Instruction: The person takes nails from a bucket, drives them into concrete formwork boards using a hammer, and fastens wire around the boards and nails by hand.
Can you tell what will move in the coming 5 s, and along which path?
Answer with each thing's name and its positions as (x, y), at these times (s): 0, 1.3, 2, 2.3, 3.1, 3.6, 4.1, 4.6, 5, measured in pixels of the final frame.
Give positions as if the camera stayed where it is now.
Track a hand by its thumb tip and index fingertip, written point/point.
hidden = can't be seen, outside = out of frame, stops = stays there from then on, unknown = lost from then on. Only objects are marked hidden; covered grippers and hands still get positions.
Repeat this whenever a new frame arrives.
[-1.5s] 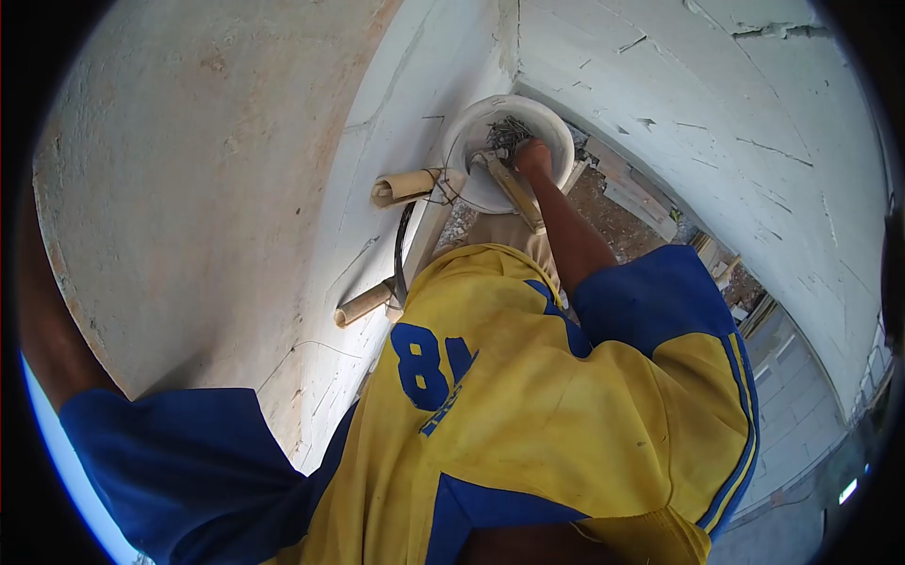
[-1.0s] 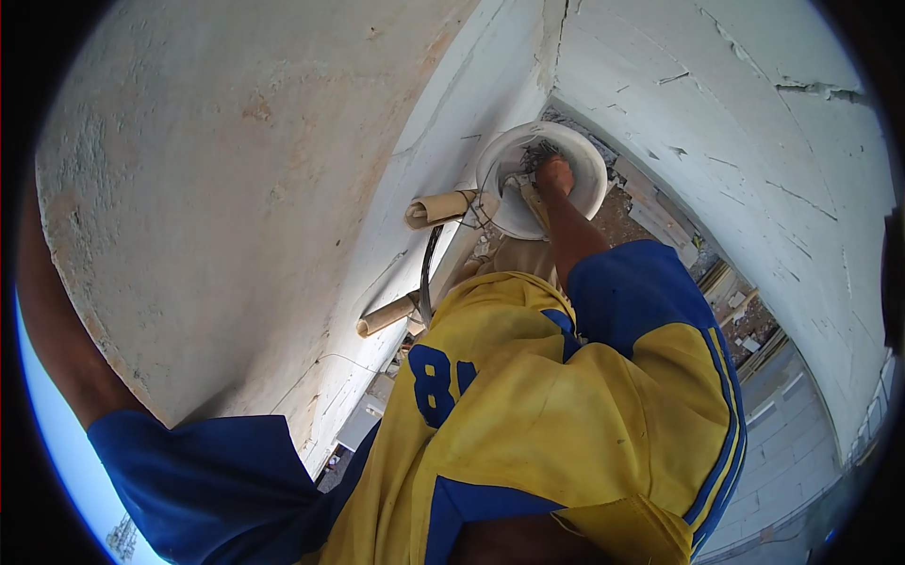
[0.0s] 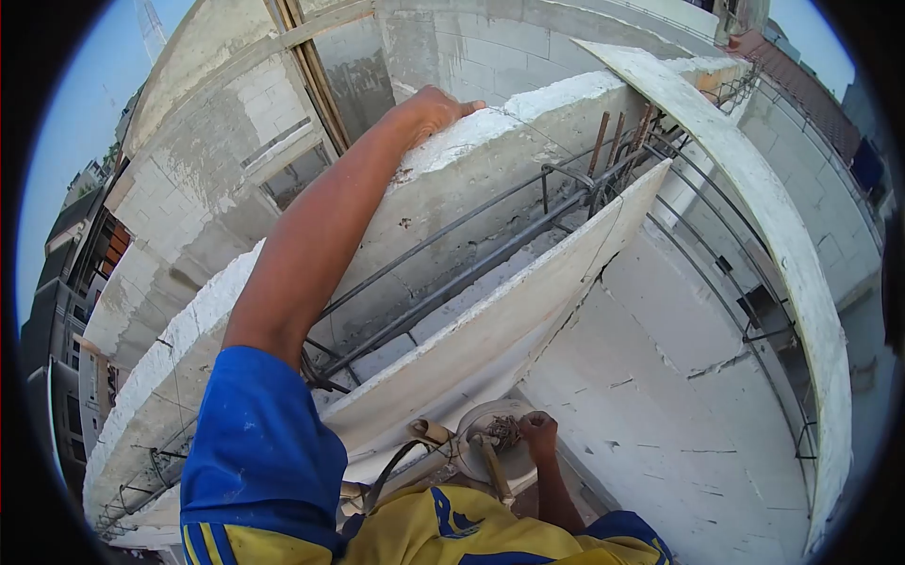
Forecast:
claw hammer with wooden handle: (492, 463) (492, 463) (492, 463) (490, 454) (746, 226) (555, 63) (580, 40) (555, 80) (565, 60)
left hand: (484, 103)/(454, 117) (511, 104)/(503, 97) unknown
right hand: (522, 417)/(526, 418) (511, 81)/(513, 74) unknown

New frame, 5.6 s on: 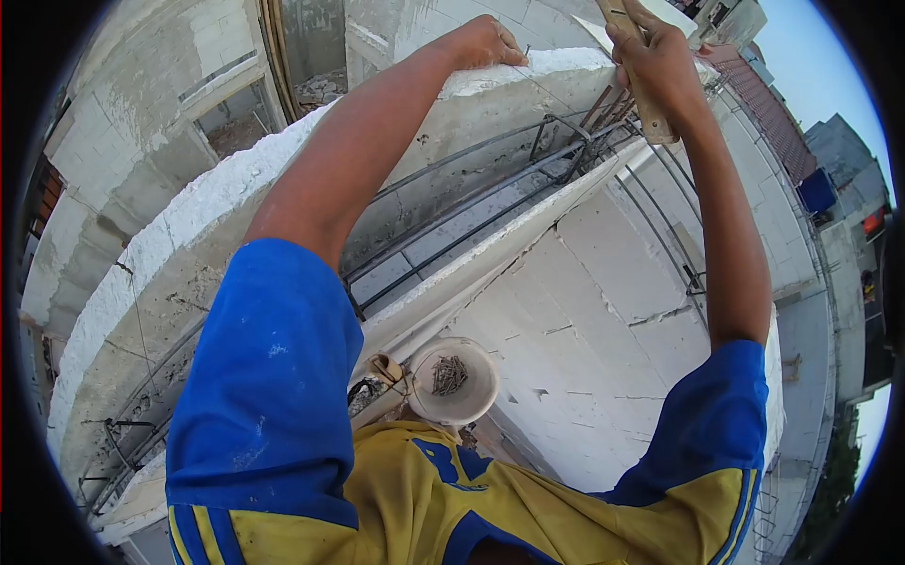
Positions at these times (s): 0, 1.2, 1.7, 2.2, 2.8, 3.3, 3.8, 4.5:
claw hammer with wooden handle: (628, 42) (624, 85) (496, 324) (455, 389) (466, 394) (483, 394) stops
thin tie wire: (552, 95) (552, 97) (561, 95) (571, 92) (571, 92) (579, 114) (582, 92) (569, 97)
right hand: (599, 40)/(600, 20) (604, 71)/(606, 38) unknown

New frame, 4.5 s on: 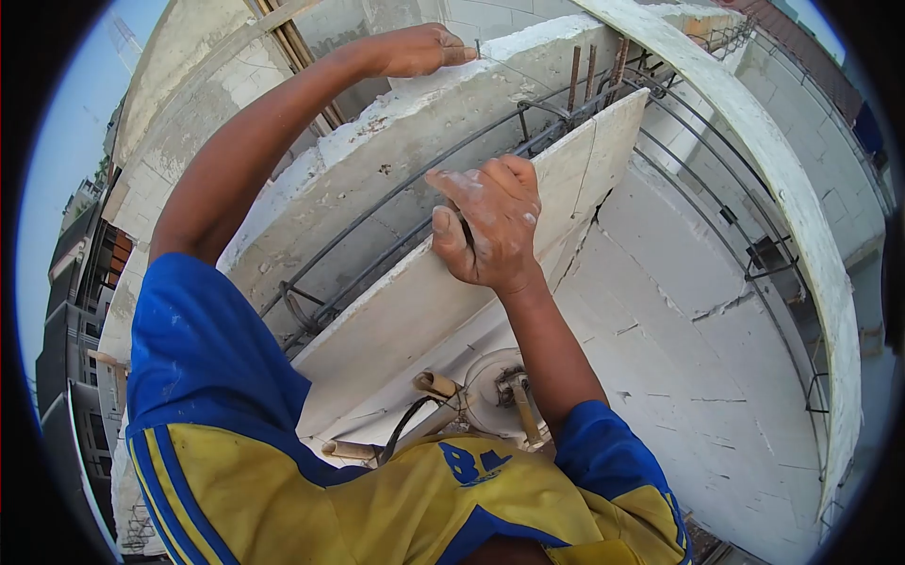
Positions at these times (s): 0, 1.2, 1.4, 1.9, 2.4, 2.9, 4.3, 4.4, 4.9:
claw hammer with wooden handle: (523, 405) (523, 405) (523, 405) (531, 431) outside outside (546, 36) (579, 3) (555, 38)

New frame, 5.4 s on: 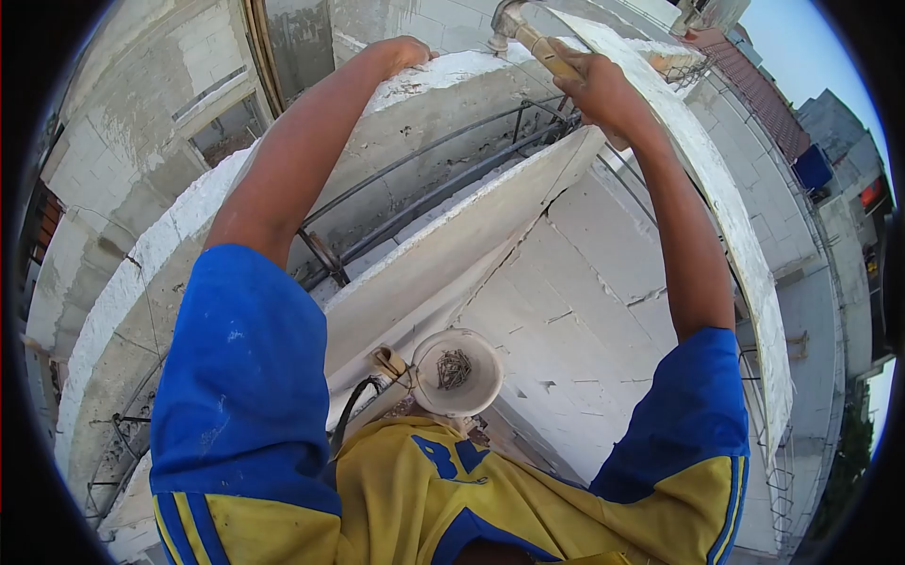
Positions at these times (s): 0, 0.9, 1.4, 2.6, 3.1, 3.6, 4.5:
claw hammer with wooden handle: (552, 59) (508, 399) (491, 401) hidden (457, 375) (453, 378) (461, 399)
left hand: (434, 57)/(434, 65) (476, 45)/(470, 32) (477, 38)/(453, 31) unknown
right hand: (558, 63)/(560, 38) (506, 414)/(511, 412) (487, 410)/(491, 413) unknown

